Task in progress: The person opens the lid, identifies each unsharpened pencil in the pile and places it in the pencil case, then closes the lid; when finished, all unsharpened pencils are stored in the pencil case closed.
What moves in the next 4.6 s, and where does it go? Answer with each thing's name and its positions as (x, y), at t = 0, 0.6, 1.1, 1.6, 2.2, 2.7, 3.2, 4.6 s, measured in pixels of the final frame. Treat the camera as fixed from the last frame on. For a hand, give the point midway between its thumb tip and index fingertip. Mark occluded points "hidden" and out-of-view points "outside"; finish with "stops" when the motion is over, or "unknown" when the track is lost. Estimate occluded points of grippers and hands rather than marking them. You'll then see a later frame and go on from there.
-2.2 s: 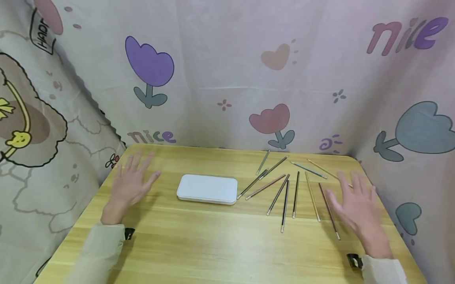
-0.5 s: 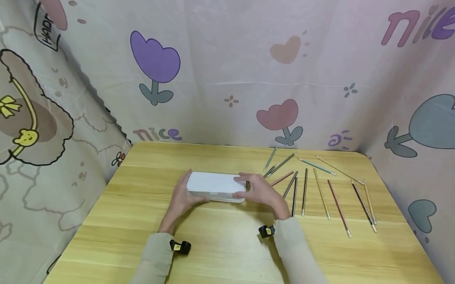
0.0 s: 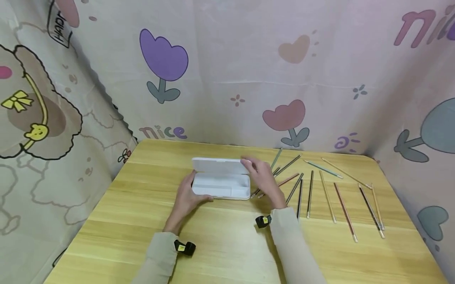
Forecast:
red pencil: (346, 211) (346, 211) (346, 211) (346, 211) (346, 211) (345, 210) (341, 197) (258, 177)
right hand: (238, 160) (244, 158) (250, 164) (305, 181) (338, 199) (340, 201) (334, 190) (261, 181)

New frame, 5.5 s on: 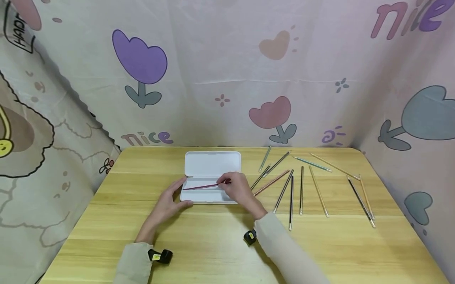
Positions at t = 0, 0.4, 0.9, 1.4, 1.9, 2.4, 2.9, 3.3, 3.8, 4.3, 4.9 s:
yellow pencil: (318, 191) (318, 191) (318, 191) (318, 191) (318, 191) (318, 191) (318, 192) (320, 186) (290, 179) (261, 176) (224, 178)
right hand: (213, 186) (213, 187) (219, 181) (253, 180) (297, 175) (315, 186) (314, 192) (314, 186) (291, 183) (263, 182) (228, 179)

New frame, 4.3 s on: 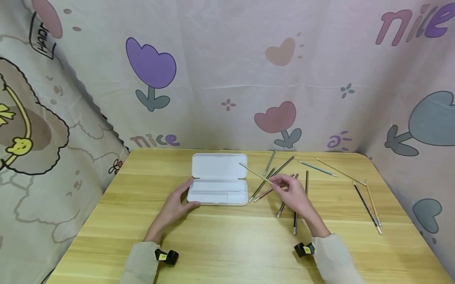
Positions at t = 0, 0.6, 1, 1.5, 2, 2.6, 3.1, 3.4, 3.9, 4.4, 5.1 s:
yellow pencil: (265, 179) (229, 180) (218, 188) stops
dark striped pencil: (306, 192) (306, 192) (306, 192) (306, 192) (306, 192) (306, 192) (306, 192) (308, 194) (312, 190) (294, 178) (249, 175)
right hand: (267, 185) (233, 181) (221, 188) (221, 187) (241, 180) (281, 181) (301, 189) (304, 193) (310, 191) (294, 183) (254, 181)

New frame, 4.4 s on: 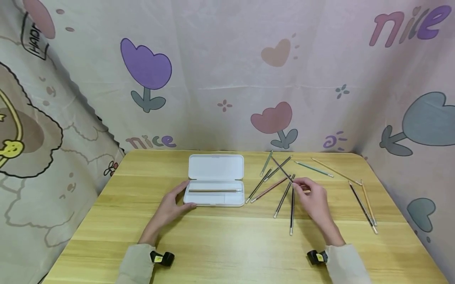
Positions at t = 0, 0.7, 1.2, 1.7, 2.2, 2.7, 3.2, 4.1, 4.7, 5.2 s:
dark striped pencil: (290, 179) (246, 176) (223, 183) (215, 186) stops
dark blue pencil: (292, 207) (292, 207) (292, 207) (292, 207) (292, 207) (292, 207) (292, 207) (299, 208) (296, 196) (275, 191)
right hand: (290, 184) (250, 182) (228, 185) (222, 188) (224, 186) (240, 185) (274, 190) (294, 198) (293, 188) (272, 192)

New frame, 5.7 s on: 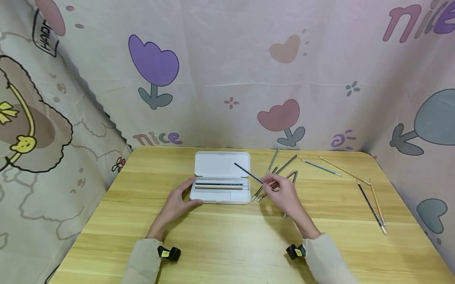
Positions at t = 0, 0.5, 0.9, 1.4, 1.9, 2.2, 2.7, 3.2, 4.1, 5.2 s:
dark blue pencil: (257, 179) (237, 175) (226, 178) (219, 185) stops
dark striped pencil: (291, 194) (291, 194) (291, 194) (291, 194) (291, 194) (291, 194) (291, 194) (291, 194) (297, 194) (270, 184)
right hand: (258, 186) (239, 180) (230, 180) (225, 184) (225, 186) (229, 185) (249, 183) (275, 186) (295, 192) (270, 190)

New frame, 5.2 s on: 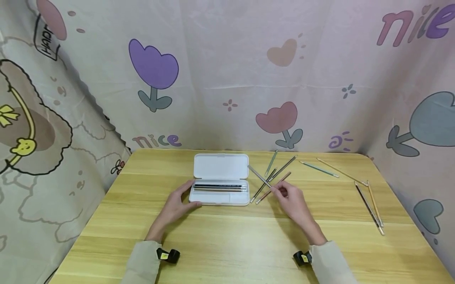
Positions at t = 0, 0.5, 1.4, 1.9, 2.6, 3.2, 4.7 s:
dark striped pencil: (269, 185) (244, 184) (219, 188) stops
right hand: (269, 191) (246, 191) (223, 189) (223, 187) (242, 186) (263, 195) (288, 193)

